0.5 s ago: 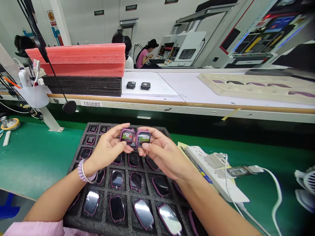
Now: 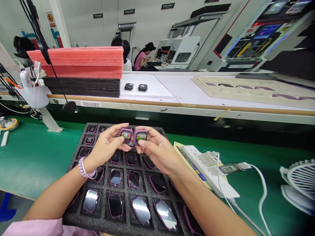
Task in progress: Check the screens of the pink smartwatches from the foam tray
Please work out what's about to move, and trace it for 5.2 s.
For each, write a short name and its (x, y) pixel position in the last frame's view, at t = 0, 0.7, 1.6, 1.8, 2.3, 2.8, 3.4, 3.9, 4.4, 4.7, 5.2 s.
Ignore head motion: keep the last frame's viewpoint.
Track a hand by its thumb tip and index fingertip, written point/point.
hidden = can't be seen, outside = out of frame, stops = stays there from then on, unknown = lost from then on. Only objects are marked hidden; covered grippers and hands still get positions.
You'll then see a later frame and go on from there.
pink smartwatch: (126, 136) (124, 113) (131, 74) (130, 77) (121, 111) (121, 117) (121, 118) (116, 117) (110, 117) (123, 137) (124, 140)
pink smartwatch: (141, 137) (142, 116) (155, 76) (153, 78) (138, 113) (135, 118) (138, 118) (155, 119) (173, 120) (136, 137) (136, 140)
left hand: (126, 137)/(129, 125) (123, 121)/(126, 102) (139, 87)/(136, 54) (138, 91)/(136, 58) (127, 121)/(125, 98) (125, 122)/(123, 104) (121, 122)/(122, 103) unknown
right hand: (137, 140)/(136, 130) (148, 108)/(138, 107) (153, 89)/(152, 62) (150, 92)/(150, 65) (139, 123)/(133, 103) (134, 124)/(130, 108) (142, 121)/(137, 108) unknown

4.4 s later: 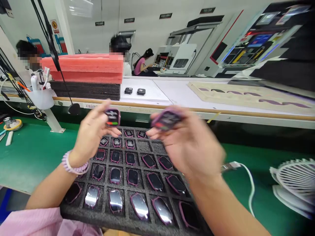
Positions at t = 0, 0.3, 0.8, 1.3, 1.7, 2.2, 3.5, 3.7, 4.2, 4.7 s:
pink smartwatch: (112, 117) (123, 137) (124, 140) (124, 141) (123, 142) (124, 142) (124, 142) (124, 141) (123, 141) (120, 142)
pink smartwatch: (166, 121) (136, 137) (135, 140) (135, 141) stops
left hand: (114, 121)/(114, 107) (127, 142)/(124, 126) (125, 145)/(126, 131) (126, 144)/(126, 134) (125, 144)/(125, 136) (126, 143)/(126, 136) (123, 142)/(126, 134) (122, 140)/(125, 134) (121, 138)/(125, 134) (125, 141)/(124, 137)
right hand: (166, 119)/(154, 115) (135, 141)/(133, 129) (134, 144)/(134, 134) (134, 143)/(133, 135) (134, 144)/(132, 136) (133, 142)/(132, 136) (134, 139)/(132, 136) (133, 142)/(132, 135) (132, 144)/(132, 135) (134, 140)/(132, 137)

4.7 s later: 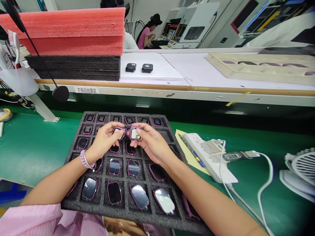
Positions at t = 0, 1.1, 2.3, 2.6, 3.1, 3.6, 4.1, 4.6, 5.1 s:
left hand: (125, 132)/(123, 127) (125, 137)/(125, 121) (125, 131)/(123, 124) (124, 136)/(122, 121) (125, 134)/(123, 123) (123, 129)/(122, 125) (123, 134)/(120, 118) (121, 129)/(121, 122) (120, 128)/(122, 123)
right hand: (135, 130)/(132, 126) (135, 129)/(133, 126) (133, 131)/(133, 126) (131, 137)/(133, 125) (132, 135)/(135, 127) (134, 130)/(134, 127) (132, 137)/(133, 122) (134, 132)/(134, 126) (135, 130)/(134, 126)

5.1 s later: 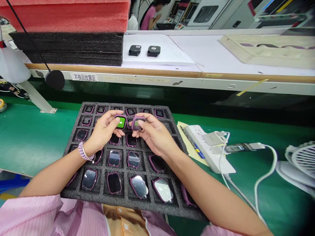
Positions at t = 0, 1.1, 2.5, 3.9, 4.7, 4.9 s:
pink smartwatch: (121, 122) (121, 120) (119, 121) (147, 124) stops
pink smartwatch: (139, 124) (138, 123) (137, 123) (165, 127) stops
pink smartwatch: (81, 134) (81, 134) (81, 134) (77, 137) (113, 126) (112, 126)
pink smartwatch: hidden hidden hidden (95, 138) (127, 128) (126, 129)
left hand: (121, 119)/(123, 113) (120, 121)/(122, 108) (125, 131)/(123, 112) (84, 136)/(78, 134) (119, 128)/(119, 117) (117, 130)/(117, 118)
right hand: (137, 121)/(136, 116) (141, 117)/(136, 116) (142, 125)/(135, 115) (94, 140)/(96, 136) (129, 130)/(123, 118) (128, 131)/(123, 120)

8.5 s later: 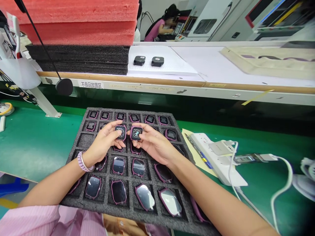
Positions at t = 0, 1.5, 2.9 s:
left hand: (124, 130)/(122, 121) (126, 139)/(125, 126) (127, 137)/(127, 127)
right hand: (138, 134)/(133, 125) (136, 141)/(132, 128) (137, 140)/(133, 129)

